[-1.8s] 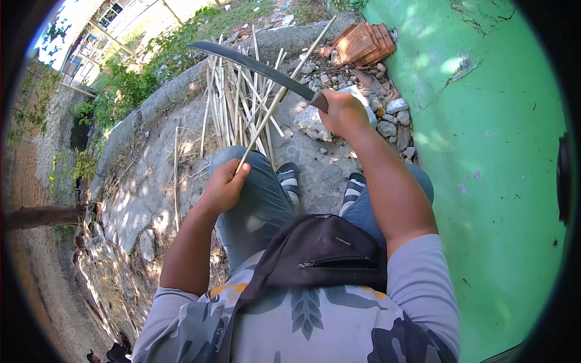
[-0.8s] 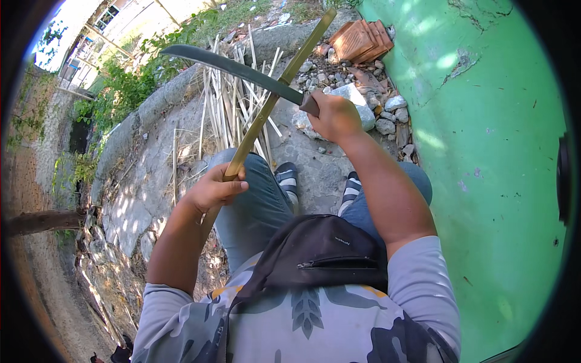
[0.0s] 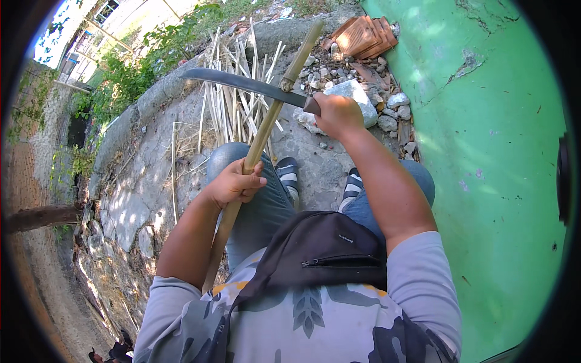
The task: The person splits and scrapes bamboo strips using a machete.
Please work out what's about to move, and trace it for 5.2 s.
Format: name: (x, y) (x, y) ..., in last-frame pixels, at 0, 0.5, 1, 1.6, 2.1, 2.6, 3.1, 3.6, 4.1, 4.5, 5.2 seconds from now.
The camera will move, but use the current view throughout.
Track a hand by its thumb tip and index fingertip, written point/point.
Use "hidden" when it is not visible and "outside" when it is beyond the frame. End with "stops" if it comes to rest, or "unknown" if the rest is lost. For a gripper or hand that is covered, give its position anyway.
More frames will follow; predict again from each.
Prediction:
machete: (261, 88) (262, 86) (264, 84) (250, 111) (250, 106) (243, 113) (240, 119) (247, 111) (254, 101) (268, 85) (255, 114)
left hand: (268, 182)/(256, 172) (262, 181)/(254, 170) (261, 180)/(254, 170) (257, 178)/(250, 167) (257, 179)/(251, 167) (261, 184)/(253, 171) (257, 188)/(251, 173) (257, 185)/(251, 171) (261, 188)/(254, 174) (265, 189)/(259, 176) (267, 191)/(260, 177)
right hand: (319, 111)/(318, 107) (318, 111)/(319, 103) (320, 112)/(320, 105) (308, 122)/(309, 113) (309, 122)/(307, 114) (306, 123)/(306, 115) (304, 123)/(305, 115) (310, 118)/(310, 112) (316, 113)/(315, 105) (324, 107)/(324, 102) (315, 118)/(315, 111)

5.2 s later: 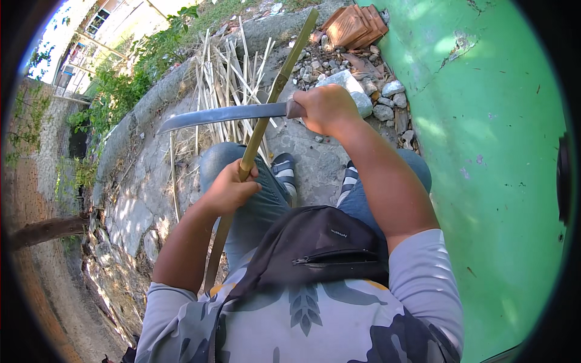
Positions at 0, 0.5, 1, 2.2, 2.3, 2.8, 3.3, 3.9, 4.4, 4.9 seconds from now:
machete: (245, 112) (240, 108) (241, 116) (267, 60) (263, 69) (242, 104) (249, 89) (246, 103) (242, 100) (240, 108)
left hand: (261, 188)/(254, 175) (253, 190)/(241, 181) (255, 189)/(239, 183) (255, 188)/(240, 184) (255, 189)/(241, 184) (250, 183)/(239, 182) (249, 171)/(239, 183) stops
right hand: (307, 112)/(306, 105) (303, 111)/(305, 103) (305, 113)/(304, 106) (315, 100)/(311, 91) (316, 98)/(313, 88) (303, 116)/(302, 109) (307, 111)/(305, 103) (309, 114)/(307, 107) (306, 115)/(304, 109) (304, 118)/(302, 110)

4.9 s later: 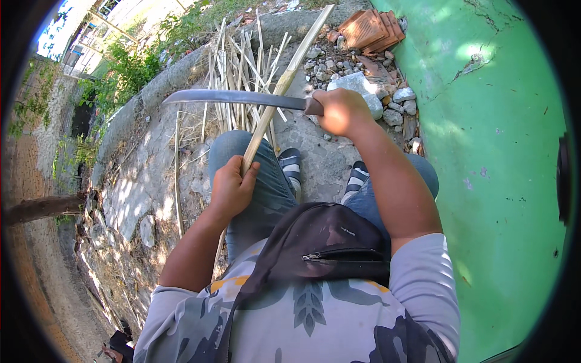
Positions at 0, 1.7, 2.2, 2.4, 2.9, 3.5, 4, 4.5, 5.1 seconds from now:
machete: (255, 98) (397, 38) (387, 37) (388, 36) (386, 33) (382, 37) stops
long bamboo strip: (252, 146) (281, 152) (280, 160) (286, 162) (287, 160) (288, 165) (285, 168) (288, 167) (291, 160)
left hand: (257, 164)/(247, 171) (266, 180)/(252, 177) (38, 171)/(53, 87) (185, 111)/(191, 67) (186, 106)/(190, 65) (182, 107)/(187, 58) (186, 115)/(191, 61) (189, 111)/(196, 53) (207, 107)/(213, 43)
right hand: (318, 115)/(317, 107) (366, 57)/(365, 64) (354, 63)/(355, 66) (358, 67)/(360, 67) (355, 64)/(356, 64) (352, 65)/(351, 65) stops

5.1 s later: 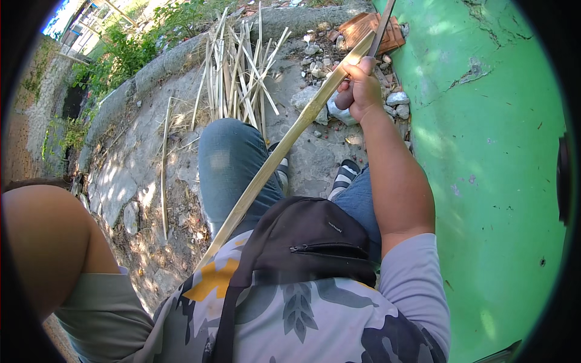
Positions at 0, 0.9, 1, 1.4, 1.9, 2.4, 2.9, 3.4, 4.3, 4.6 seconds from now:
machete: (379, 36) (376, 32) (380, 34) (383, 29) (319, 14) (263, 69) (258, 80) (267, 78) (263, 75) (285, 60)
long bamboo strip: (280, 151) (276, 150) (278, 150) (275, 143) (233, 98) (243, 115) (243, 122) stops
left hand: (205, 82)/(217, 23) (106, 27)/outside unknown
right hand: (345, 63)/(345, 63) (344, 61)/(343, 61) (347, 62)/(346, 62) (343, 58)/(344, 58) (325, 79)/(337, 76) (314, 102)/(320, 95) (312, 106)/(317, 100) (315, 104)/(319, 103) (313, 103)/(317, 100) (323, 99)/(327, 96)

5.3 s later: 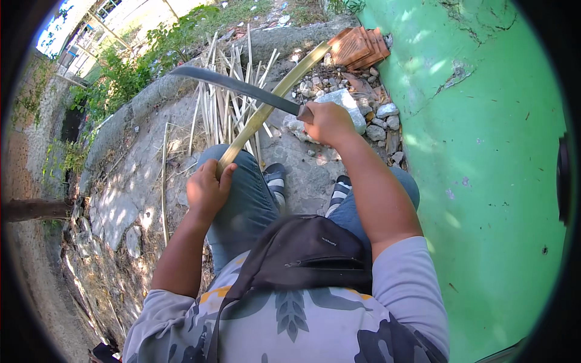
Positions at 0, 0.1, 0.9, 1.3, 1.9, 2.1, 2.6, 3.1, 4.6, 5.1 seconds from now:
machete: (255, 93) (257, 91) (246, 94) (249, 88) (241, 107) (260, 74) (255, 77) (246, 90) (242, 111) (254, 101)
long bamboo strip: (235, 147) (236, 146) (232, 147) (230, 148) (231, 152) (232, 151) (231, 151) (223, 147) (230, 152) (233, 152)
right hand: (302, 126)/(305, 117) (303, 124)/(306, 116) (297, 124)/(300, 119) (301, 121)/(301, 115) (298, 124)/(300, 117) (306, 117)/(308, 111) (305, 119)/(307, 112) (307, 118)/(309, 112) (309, 122)/(309, 114) (313, 118)/(315, 112)

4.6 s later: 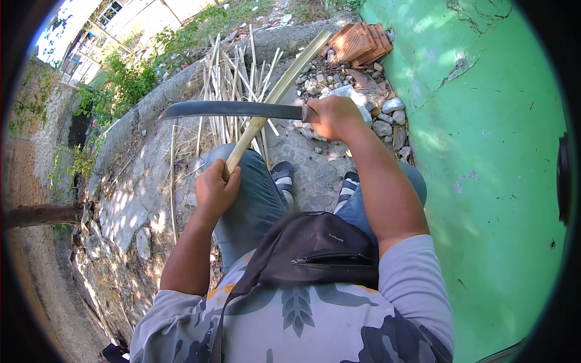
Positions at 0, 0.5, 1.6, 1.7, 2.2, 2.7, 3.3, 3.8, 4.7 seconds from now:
machete: (250, 109) (261, 99) (295, 40) (274, 62) (274, 73) (264, 82) (256, 103) (245, 109) (304, 45)
right hand: (316, 118)/(316, 111) (320, 114)/(322, 108) (332, 94)/(337, 92) (325, 102)/(330, 98) (329, 106)/(332, 101) (327, 107)/(330, 102) (322, 111)/(326, 104) (315, 113)/(317, 104) (337, 98)/(342, 91)

